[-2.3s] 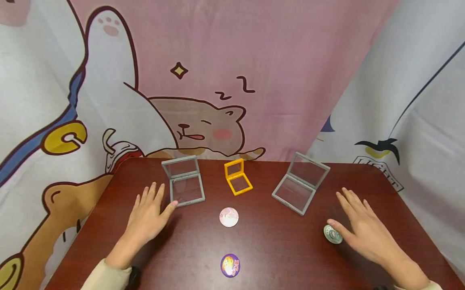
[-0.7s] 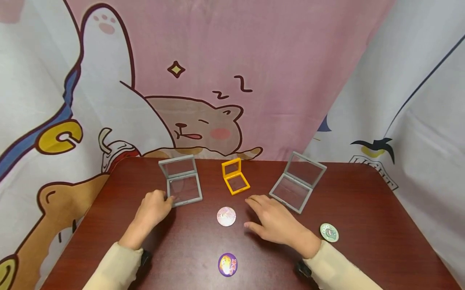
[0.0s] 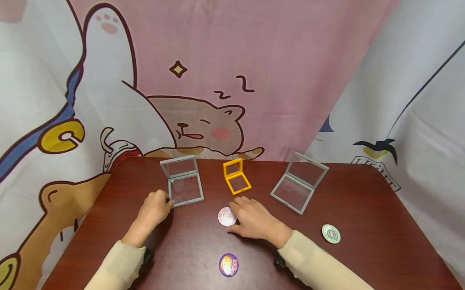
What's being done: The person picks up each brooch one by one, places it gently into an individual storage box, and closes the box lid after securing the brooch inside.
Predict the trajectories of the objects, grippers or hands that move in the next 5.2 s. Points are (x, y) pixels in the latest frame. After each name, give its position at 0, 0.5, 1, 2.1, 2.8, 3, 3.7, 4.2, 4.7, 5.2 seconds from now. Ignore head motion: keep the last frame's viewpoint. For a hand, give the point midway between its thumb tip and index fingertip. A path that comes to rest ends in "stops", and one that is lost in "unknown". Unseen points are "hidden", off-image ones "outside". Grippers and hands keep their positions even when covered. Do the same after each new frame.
gray hinged display box: (183, 180) (184, 183) (185, 187) (188, 196) (189, 199) (190, 201) (191, 204) (191, 205) (191, 209) (192, 212)
round pink brooch: (227, 217) (227, 217) (227, 217) (205, 205) (191, 208) (190, 210) stops
left hand: (175, 205) (176, 210) (177, 213) (179, 223) (180, 227) (180, 228) stops
right hand: (234, 220) (231, 221) (232, 221) (210, 209) (197, 211) (196, 213) (208, 196) (212, 182) (211, 189) (211, 198)

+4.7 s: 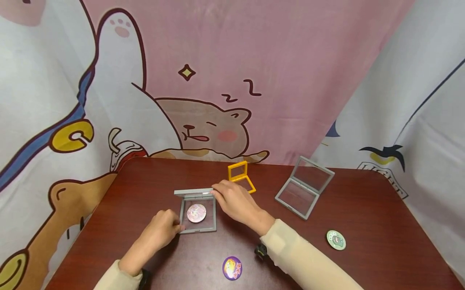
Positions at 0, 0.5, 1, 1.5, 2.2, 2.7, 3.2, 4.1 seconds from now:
gray hinged display box: (196, 210) (197, 214) (198, 214) (197, 214) (198, 215) (198, 215) (197, 215) (202, 218)
right hand: (216, 191) (216, 200) (216, 211) (216, 221) (220, 230) (220, 232) (220, 231) (228, 252)

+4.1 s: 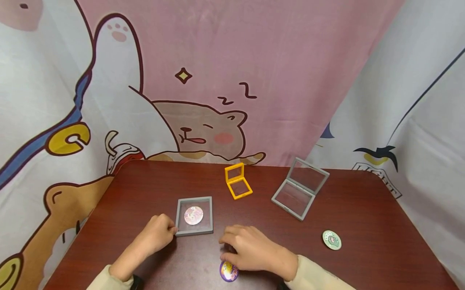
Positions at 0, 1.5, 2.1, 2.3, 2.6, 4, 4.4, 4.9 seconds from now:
small yellow hinged display box: (238, 180) (238, 180) (238, 180) (238, 180) (238, 180) (239, 183) (240, 187) (242, 192)
round purple and yellow brooch: (229, 271) (231, 272) (237, 262) (240, 257) (243, 254) (256, 230) (258, 221) (259, 211)
right hand: (225, 253) (240, 277) (240, 266) (244, 262) (247, 258) (259, 233) (261, 224) (262, 213)

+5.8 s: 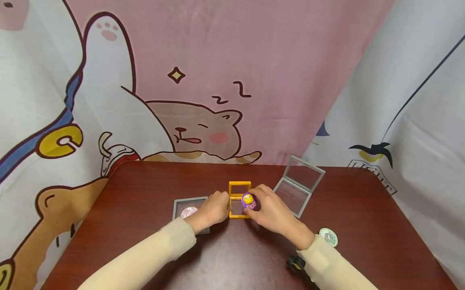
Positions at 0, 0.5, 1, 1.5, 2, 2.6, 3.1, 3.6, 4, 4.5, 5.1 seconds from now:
small yellow hinged display box: (240, 199) (239, 200) (239, 201) (240, 200) (240, 201) (240, 202) (240, 203) (240, 207) stops
round purple and yellow brooch: (249, 201) (242, 207) stops
right hand: (252, 203) (245, 210) (243, 211) (243, 213) (248, 204) (253, 186) (253, 190) (254, 196) (253, 205) (253, 214) (252, 218)

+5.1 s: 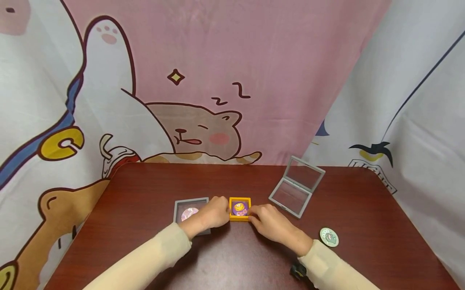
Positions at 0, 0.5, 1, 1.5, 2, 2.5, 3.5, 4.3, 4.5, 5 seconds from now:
left hand: (231, 215) (232, 215) (234, 214) (234, 215) (232, 210) (244, 198) (276, 185) (278, 194) stops
right hand: (253, 218) (252, 219) (260, 217) (282, 216) (309, 217) (321, 227) (329, 237) stops

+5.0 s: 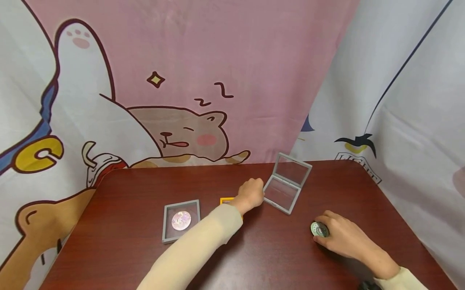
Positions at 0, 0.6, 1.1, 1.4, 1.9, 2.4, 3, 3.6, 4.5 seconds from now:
gray hinged display box: (286, 183) (285, 185) (284, 188) (284, 191) (284, 195) (285, 201) (284, 206) (284, 210) (283, 212)
round pale green brooch: (319, 230) (321, 225) (320, 219) (320, 214) (317, 211) (311, 212) (302, 211) (289, 216) (283, 224)
left hand: (267, 195) (265, 199) (267, 204) (267, 209) (267, 215) (268, 221) (266, 227) (267, 235) (267, 238)
right hand: (319, 232) (321, 227) (322, 219) (322, 215) (319, 212) (312, 211) (304, 210) (290, 215) (284, 225)

